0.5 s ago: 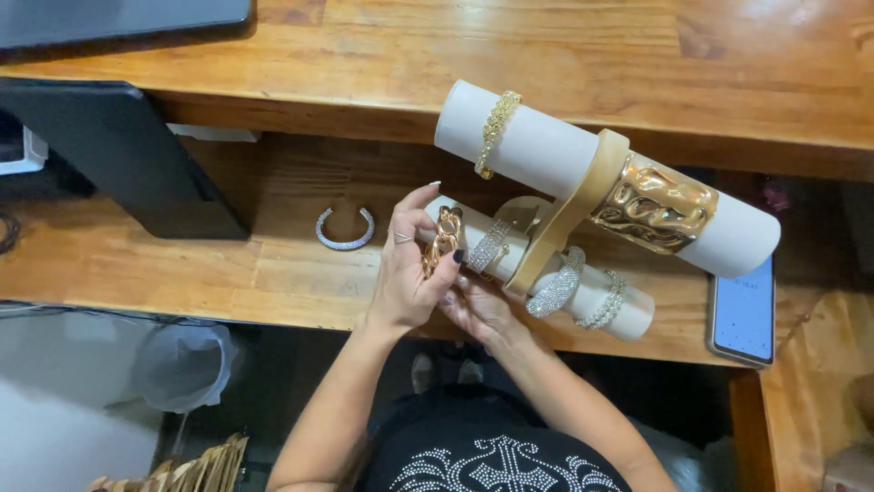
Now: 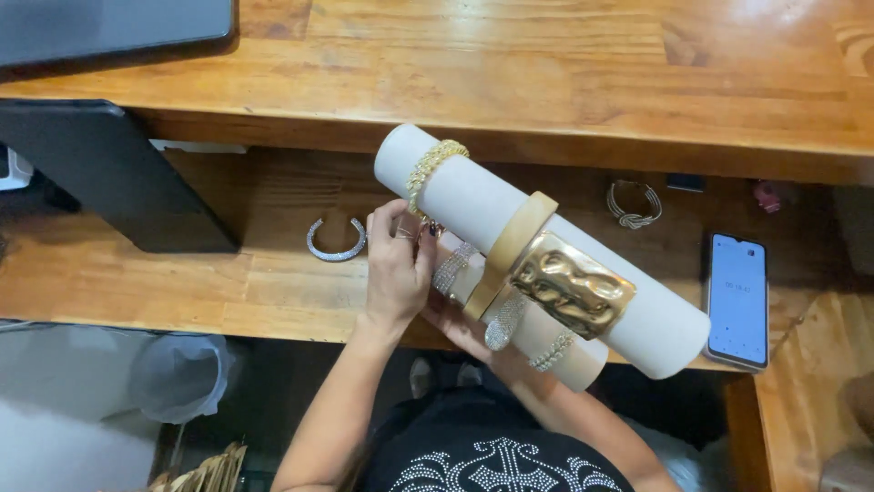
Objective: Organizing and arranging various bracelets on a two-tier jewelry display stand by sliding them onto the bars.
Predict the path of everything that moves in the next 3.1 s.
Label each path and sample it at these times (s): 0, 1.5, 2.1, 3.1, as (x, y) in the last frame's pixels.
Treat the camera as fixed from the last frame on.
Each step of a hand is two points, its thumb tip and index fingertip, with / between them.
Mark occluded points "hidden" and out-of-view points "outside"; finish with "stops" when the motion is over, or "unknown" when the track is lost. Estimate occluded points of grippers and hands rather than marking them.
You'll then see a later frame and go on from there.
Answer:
two-tier bracelet display stand: (505, 260) (535, 220) stops
rose gold chain-link bracelet: (427, 232) hidden (447, 277) (435, 282)
left hand: (429, 232)/(424, 222) (539, 260)/(486, 229) (470, 294)/(440, 226) (386, 305)/(347, 250)
right hand: (441, 271)/(426, 266) (507, 317)/(479, 310) (527, 341)/(497, 333) (630, 249)/(638, 223)

